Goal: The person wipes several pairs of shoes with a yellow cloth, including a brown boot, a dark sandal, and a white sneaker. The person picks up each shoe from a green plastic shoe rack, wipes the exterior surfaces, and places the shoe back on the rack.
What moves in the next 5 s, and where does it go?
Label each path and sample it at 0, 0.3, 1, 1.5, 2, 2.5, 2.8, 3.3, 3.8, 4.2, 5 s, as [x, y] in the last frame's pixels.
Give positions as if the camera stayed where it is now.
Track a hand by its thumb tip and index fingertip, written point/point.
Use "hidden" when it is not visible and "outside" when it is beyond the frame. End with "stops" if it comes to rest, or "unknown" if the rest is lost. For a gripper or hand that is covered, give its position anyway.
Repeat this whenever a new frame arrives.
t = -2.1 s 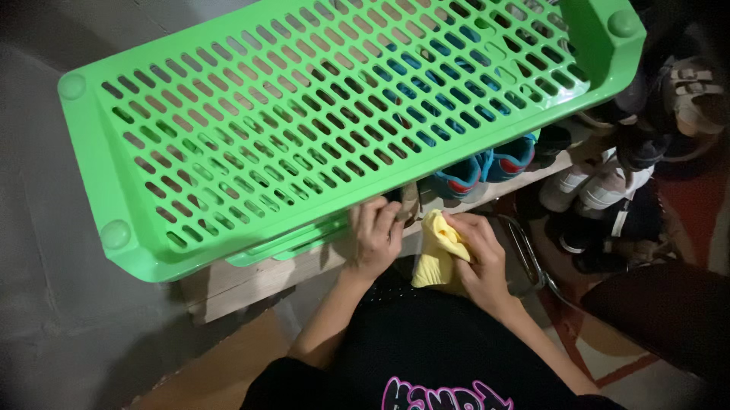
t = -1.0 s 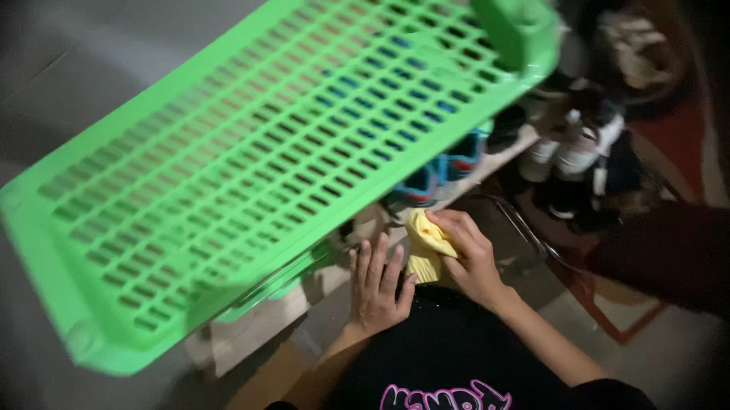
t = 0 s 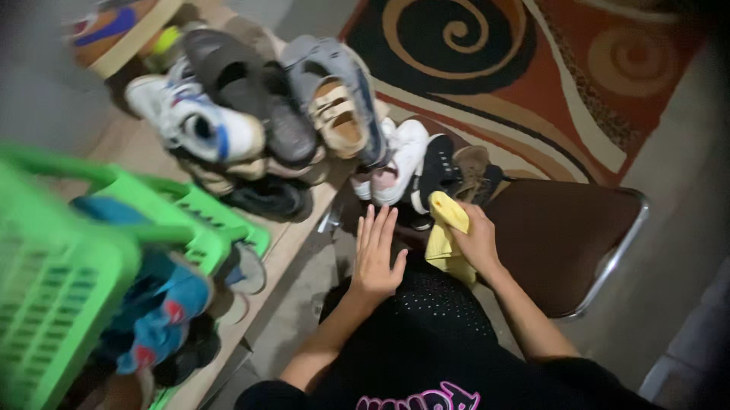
yellow cloth: [448, 233] [458, 224] [459, 217] [493, 234] [501, 242] [485, 271] [459, 292] [359, 390] outside outside outside
brown lace-up boot: [470, 173] [470, 173] [468, 171] [497, 191] [504, 195] [476, 206] [420, 214] [301, 341] outside outside outside
black sneaker with white sole: [436, 171] [436, 171] [430, 168] [443, 177] [451, 186] [471, 192] stops
left hand: [404, 251]/[393, 208] [436, 221]/[438, 187] [432, 203]/[444, 192] [429, 215]/[442, 200] [433, 229]/[444, 219] [452, 221]/[432, 194] [435, 250]/[400, 207] [325, 344]/[331, 343] outside outside outside
right hand: [449, 222]/[453, 202] [454, 215]/[456, 193] [465, 220]/[459, 205] [500, 230]/[505, 218] [505, 242]/[511, 223] [497, 270]/[489, 249] [469, 299]/[448, 272] [361, 378]/[325, 367] outside outside outside

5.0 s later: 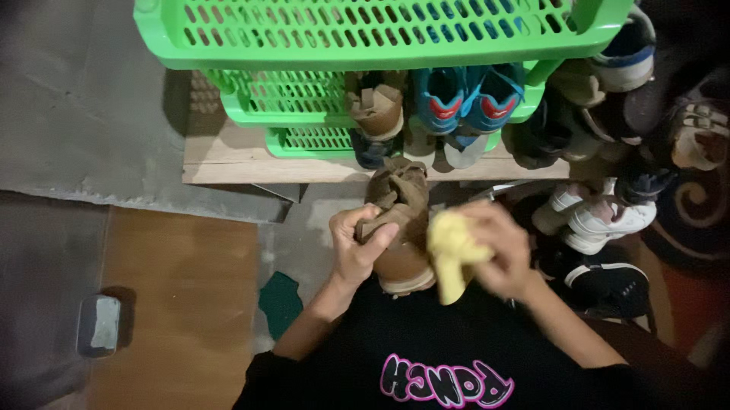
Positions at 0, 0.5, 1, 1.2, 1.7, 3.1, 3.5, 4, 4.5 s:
yellow cloth: [452, 251] [457, 238] [459, 225] [428, 257] [452, 248] [439, 245] [423, 244] [427, 220] [438, 220]
brown lace-up boot: [398, 228] [398, 235] [396, 240] [401, 238] [400, 244] [403, 246] [406, 248] [403, 234] [405, 236]
left hand: [390, 228]/[381, 231] [365, 241]/[363, 227] [367, 252]/[366, 229] [387, 245]/[372, 251] [379, 241]/[371, 231] [380, 206]/[382, 236] [378, 207]/[394, 238] [392, 205]/[392, 217] [403, 250]/[392, 211]
right hand: [468, 252]/[456, 237] [470, 234]/[446, 221] [471, 223]/[451, 210] [446, 257]/[427, 252] [455, 245]/[455, 223] [449, 252]/[426, 236] [437, 249]/[411, 238] [410, 274]/[423, 205] [435, 281]/[423, 209]

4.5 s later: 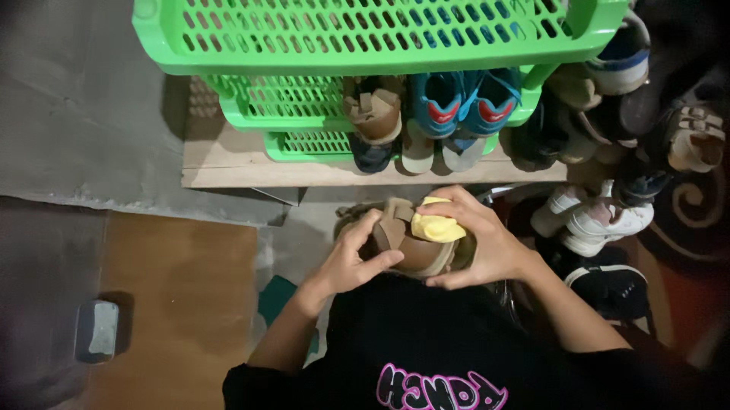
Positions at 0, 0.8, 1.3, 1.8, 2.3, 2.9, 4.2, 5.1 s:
yellow cloth: [436, 223] [413, 230] [418, 220] [426, 242] [446, 223] [423, 252] [432, 239] [458, 225]
brown lace-up boot: [403, 239] [384, 216] [392, 205] [401, 193] [391, 200] [365, 217] [369, 206] [389, 243]
left hand: [401, 253]/[390, 214] [377, 211]/[367, 195] [382, 207]/[374, 191] [387, 207]/[383, 186] [413, 235]/[412, 238] [377, 234]/[375, 243] [385, 219]/[378, 241] [382, 264]/[356, 220]
right hand: [433, 283]/[420, 212] [422, 237]/[401, 214] [429, 229]/[416, 208] [429, 237]/[453, 191] [451, 206]/[448, 164] [433, 245]/[405, 225] [417, 251]/[420, 200] [476, 245]/[447, 214]

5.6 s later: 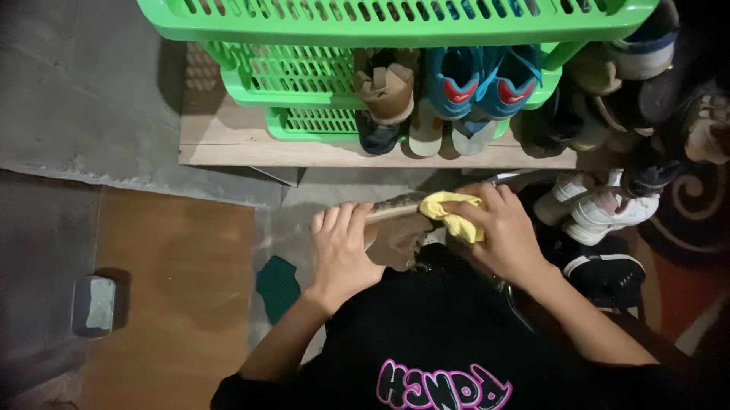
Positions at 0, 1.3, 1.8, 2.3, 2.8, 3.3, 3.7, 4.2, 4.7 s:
yellow cloth: [453, 214] [425, 223] [421, 222] [484, 212] [506, 204] [499, 213] [512, 188] [497, 169] [446, 224]
brown lace-up boot: [399, 230] [408, 220] [401, 232] [394, 234] [393, 230] [403, 223] [423, 209] [425, 207] [416, 201]
left hand: [394, 242]/[368, 202] [382, 239]/[360, 200] [389, 249]/[365, 206] [358, 256]/[341, 210] [351, 254]/[331, 214] [355, 252]/[343, 215] [387, 256]/[362, 210] [403, 240]/[382, 189] [384, 232]/[367, 190]
right hand: [461, 235]/[444, 205] [445, 239]/[418, 223] [449, 234]/[413, 213] [474, 228]/[470, 196] [502, 225]/[491, 188] [491, 221]/[519, 180] [503, 195]/[532, 150] [491, 189]/[495, 158] [455, 237]/[439, 209]

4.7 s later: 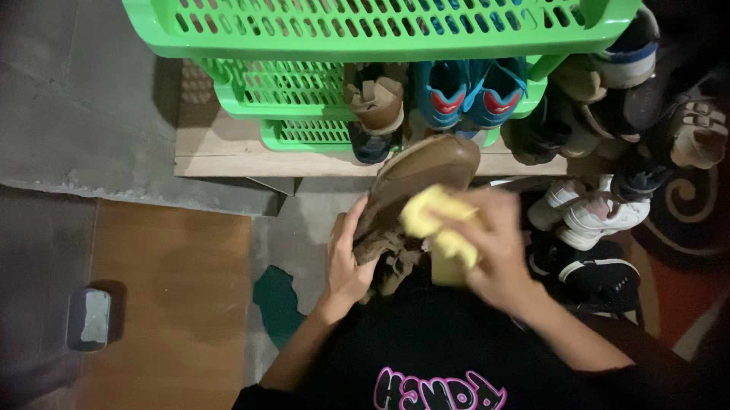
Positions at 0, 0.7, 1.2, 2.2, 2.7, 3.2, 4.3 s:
yellow cloth: [440, 228] [440, 205] [487, 199] [440, 221] [431, 217] [440, 222] [434, 230]
brown lace-up boot: [411, 205] [399, 221] [400, 220] [392, 196] [387, 182] [394, 178] [397, 167]
left hand: [379, 236]/[362, 195] [384, 260]/[366, 199] [357, 238]/[352, 194] [338, 230]/[335, 195] [341, 223]/[361, 192] [377, 221]/[374, 189] [398, 217]/[389, 203]
right hand: [449, 241]/[432, 214] [441, 228]/[426, 200] [493, 216]/[479, 182] [457, 235]/[444, 192] [433, 231]/[425, 193] [406, 240]/[440, 180] [401, 249]/[439, 196]

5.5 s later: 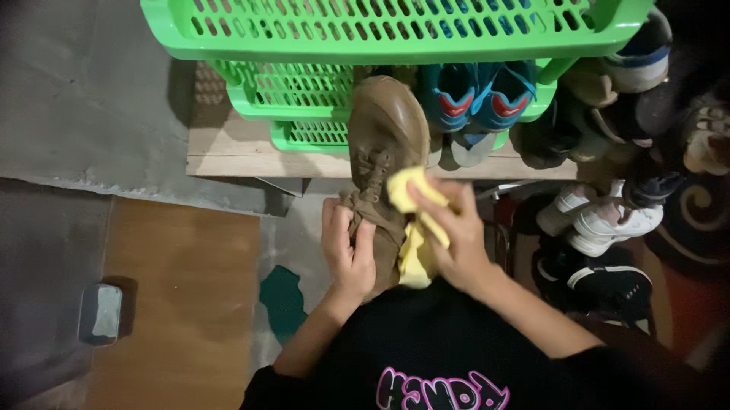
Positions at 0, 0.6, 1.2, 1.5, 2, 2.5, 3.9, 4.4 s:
yellow cloth: [416, 220] [411, 219] [410, 238] [473, 189] [439, 242] [414, 261] [422, 252] [425, 252]
brown lace-up boot: [384, 180] [388, 185] [386, 190] [400, 208] [387, 203] [377, 175] [377, 152] [372, 156]
left hand: [369, 217]/[359, 219] [373, 225]/[362, 233] [360, 234]/[358, 232] [365, 255]/[360, 256] [354, 249]/[356, 224] [355, 219]/[356, 210] [395, 223]/[379, 203] [401, 256]/[390, 250]
right hand: [422, 225]/[411, 192] [416, 235]/[397, 213] [420, 252]/[395, 232] [490, 196]/[484, 157] [453, 236]/[436, 207] [426, 265]/[397, 242] [392, 276]/[422, 208] [397, 275]/[420, 201]

